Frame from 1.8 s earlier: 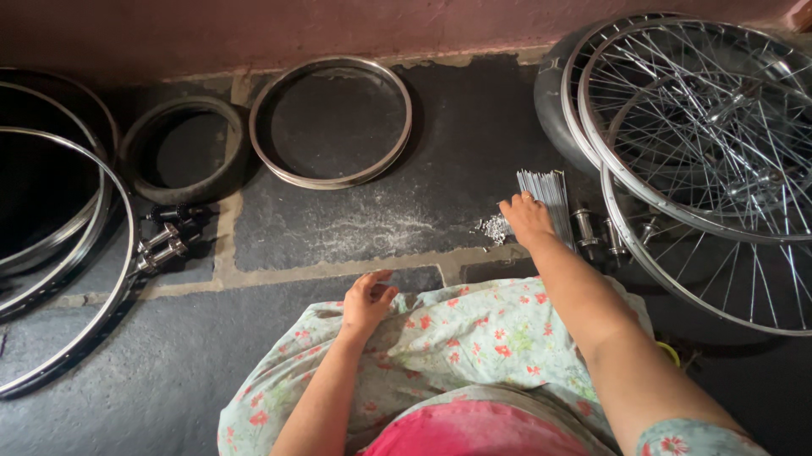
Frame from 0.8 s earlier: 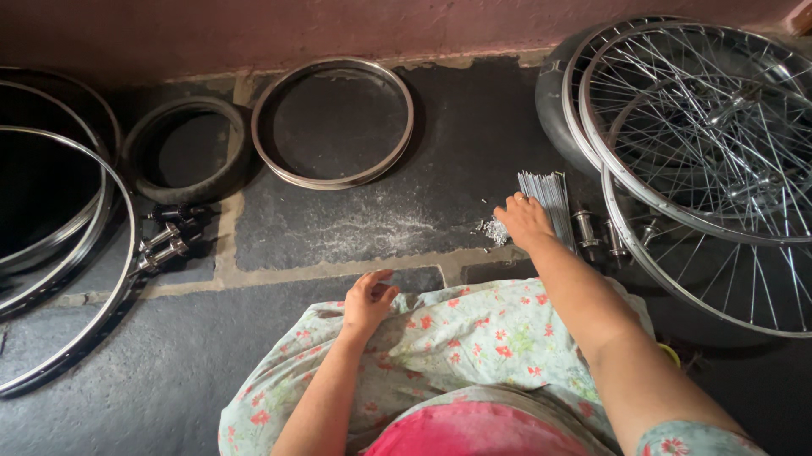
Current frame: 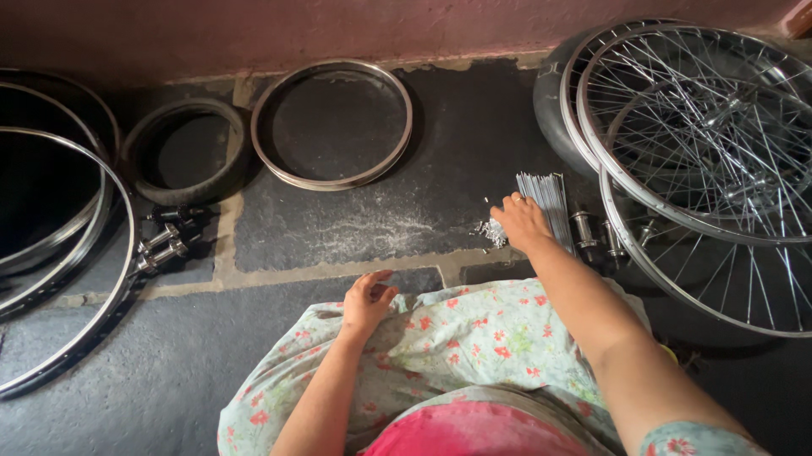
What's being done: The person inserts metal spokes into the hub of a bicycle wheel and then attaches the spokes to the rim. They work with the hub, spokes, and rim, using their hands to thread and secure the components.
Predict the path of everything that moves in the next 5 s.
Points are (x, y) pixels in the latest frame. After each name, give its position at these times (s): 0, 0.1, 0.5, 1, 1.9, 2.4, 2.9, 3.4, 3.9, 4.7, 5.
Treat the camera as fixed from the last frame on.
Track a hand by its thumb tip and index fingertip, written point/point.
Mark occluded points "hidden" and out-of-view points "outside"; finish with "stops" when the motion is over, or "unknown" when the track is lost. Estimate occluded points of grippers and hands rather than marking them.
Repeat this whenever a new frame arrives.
small clear plastic jar: hidden hidden hidden (500, 195) (487, 213) (732, 289) (792, 414) (773, 403) stops
silver bicycle wheel hub: (584, 231) (584, 231) (584, 231) (584, 231) (584, 231) (584, 231) (584, 231) (584, 231) (584, 231) (577, 224) (484, 211)
right hand: (511, 220)/(496, 214) (513, 224)/(495, 214) (514, 225)/(496, 214) (497, 216)/(509, 176) (498, 221)/(481, 198) (685, 283)/(760, 276) (755, 390)/outside (767, 353)/outside (512, 252)/(510, 230) (578, 213)/(584, 203) (484, 224)/(493, 193)

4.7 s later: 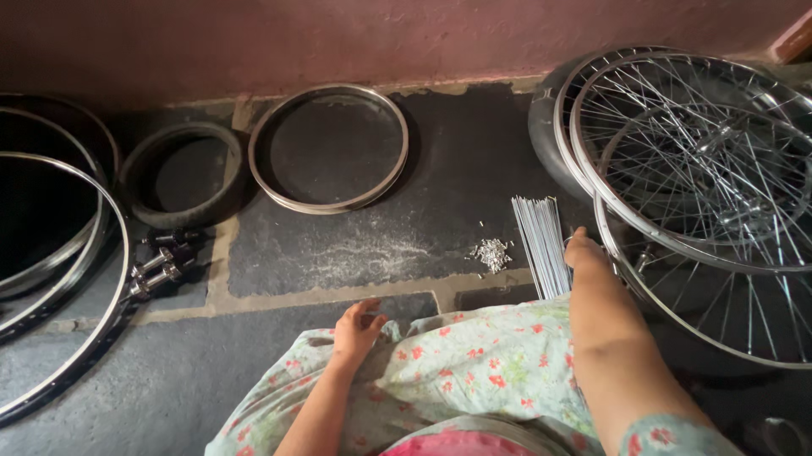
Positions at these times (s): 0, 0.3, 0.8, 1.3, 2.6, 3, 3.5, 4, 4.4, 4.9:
silver bicycle wheel hub: (575, 247) (481, 235) (355, 312) (347, 315) (388, 325) (399, 321) (376, 306) (364, 295) (373, 297) (374, 299)
handful of metal spokes: hidden hidden hidden (540, 238) (410, 324) (436, 309) (473, 296) (469, 350) stops
left hand: (384, 318)/(377, 302) (391, 316)/(390, 295) (350, 293)/(354, 291) (343, 300)/(344, 296) (390, 319)/(400, 298) (412, 322)/(410, 306) (398, 311)/(390, 293) (384, 300)/(370, 276) (392, 300)/(381, 279) (391, 299)/(380, 279)
right hand: (575, 236)/(582, 225) (481, 247)/(489, 216) (477, 238)/(480, 223) (531, 267)/(549, 250) (427, 334)/(411, 338) (422, 322)/(416, 296) (437, 290)/(440, 282) (433, 327)/(431, 323) (429, 328)/(431, 326) (437, 328)/(428, 324)

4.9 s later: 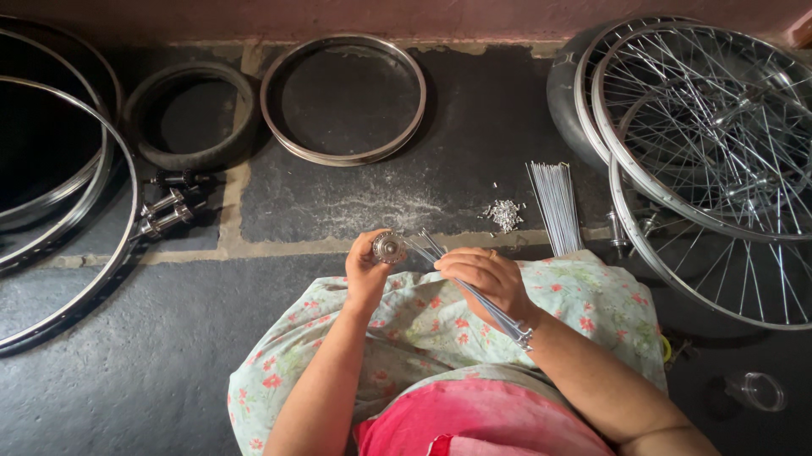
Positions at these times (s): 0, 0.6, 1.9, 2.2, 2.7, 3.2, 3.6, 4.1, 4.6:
silver bicycle wheel hub: (388, 250) (387, 249) (370, 240) (363, 240) (366, 228) (418, 222) (385, 197) (414, 250) (410, 242)
handful of metal spokes: (480, 294) (423, 267) (420, 199) (436, 201) (512, 225) (575, 229) (594, 251) (671, 283) (636, 322)
left hand: (400, 254)/(391, 233) (396, 255)/(389, 233) (378, 244)/(364, 228) (371, 241)/(360, 229) (354, 226)/(371, 212) (409, 209)/(434, 210) (413, 217)/(408, 214) (445, 255)/(441, 219) (430, 236)/(419, 198)
right hand: (454, 275)/(447, 269) (428, 261)/(422, 256) (447, 209)/(442, 200) (452, 219)/(451, 211) (506, 245)/(508, 238) (558, 241)/(566, 236) (569, 263)/(576, 254) (583, 268)/(599, 257) (579, 298)/(612, 289)

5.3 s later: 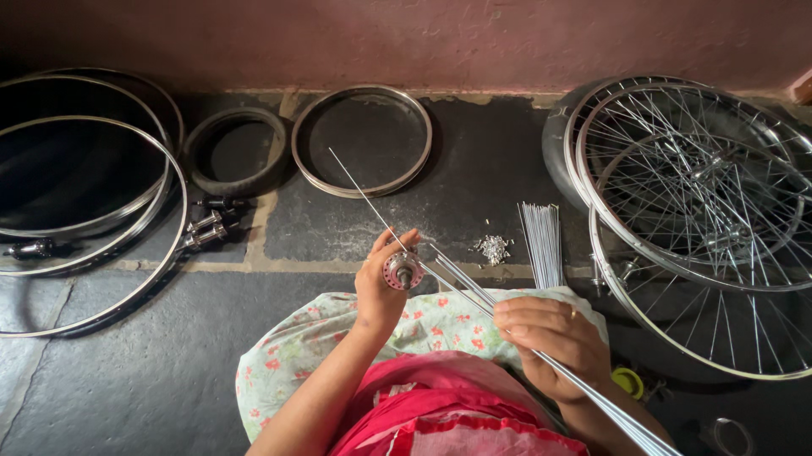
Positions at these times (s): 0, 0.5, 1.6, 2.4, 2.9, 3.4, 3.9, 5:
silver bicycle wheel hub: (402, 271) (405, 273) (411, 275) (414, 277) (421, 279) (408, 274) (392, 251) (422, 274)
handful of metal spokes: (539, 351) (565, 346) (558, 354) (560, 358) (524, 341) (440, 232) (564, 272) (624, 357)
left hand: (412, 266)/(412, 232) (413, 270)/(413, 233) (417, 274)/(415, 237) (415, 274)/(419, 238) (416, 284)/(426, 245) (422, 291)/(414, 245) (414, 256)/(397, 208) (432, 287)/(432, 253)
right hand: (500, 332)/(519, 325) (514, 318)/(524, 311) (502, 321)/(514, 312) (498, 323)/(510, 316) (479, 311)/(475, 301) (459, 248)/(454, 236) (522, 242)/(530, 238) (574, 325)/(594, 322)

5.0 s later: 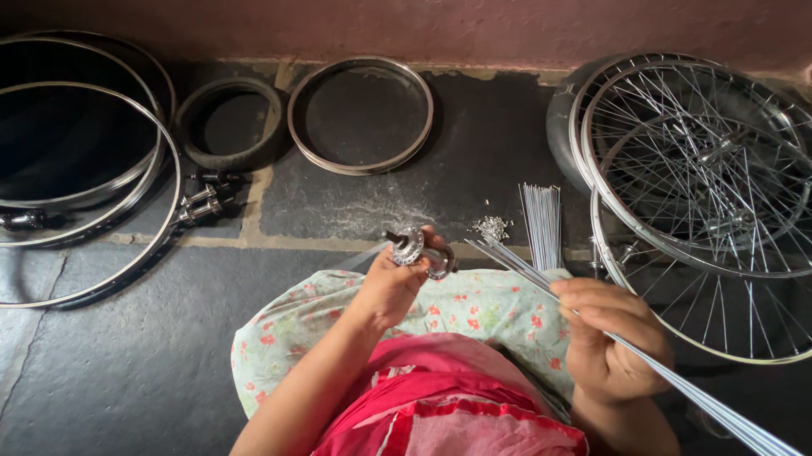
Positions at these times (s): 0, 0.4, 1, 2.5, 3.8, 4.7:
silver bicycle wheel hub: (419, 253) (421, 262) (412, 262) (403, 253) (359, 173) (370, 188)
handful of metal spokes: (618, 339) (607, 348) (559, 356) (583, 289) (573, 320) (453, 277)
left hand: (428, 266)/(429, 232) (440, 273)/(432, 237) (435, 272)/(426, 242) (423, 263)/(411, 228) (360, 196)/(359, 159) (388, 203)/(375, 161)
right hand: (569, 306)/(590, 304) (567, 318)/(599, 321) (528, 329)/(549, 329) (526, 250)/(535, 246) (509, 284)/(526, 276) (449, 300)/(444, 294)

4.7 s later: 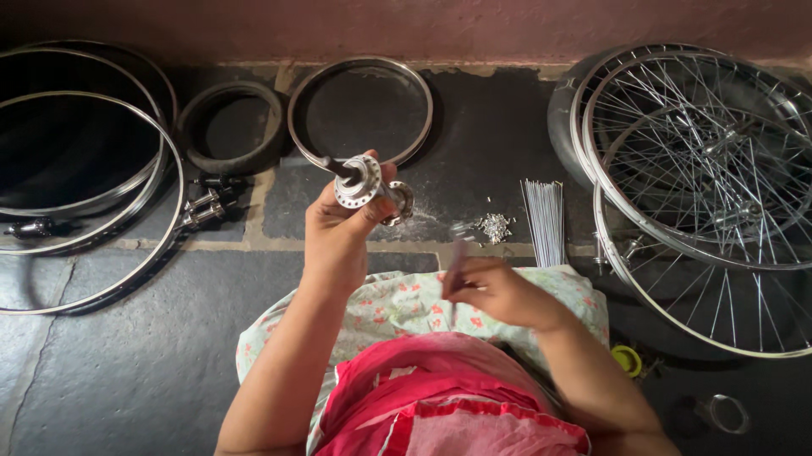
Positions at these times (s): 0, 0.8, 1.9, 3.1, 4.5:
silver bicycle wheel hub: (369, 189) (395, 211) (408, 241) (409, 254) (396, 240)
handful of metal spokes: (455, 276) (474, 249) (627, 288) (547, 350) (557, 338)
left hand: (387, 204)/(373, 162) (413, 227)/(399, 190) (423, 248)/(418, 211) (410, 252)/(413, 227) (405, 245)/(402, 224)
right hand: (452, 298)/(446, 293) (459, 270)/(463, 263) (560, 259)/(581, 256) (481, 304)/(501, 303) (477, 296)/(505, 287)

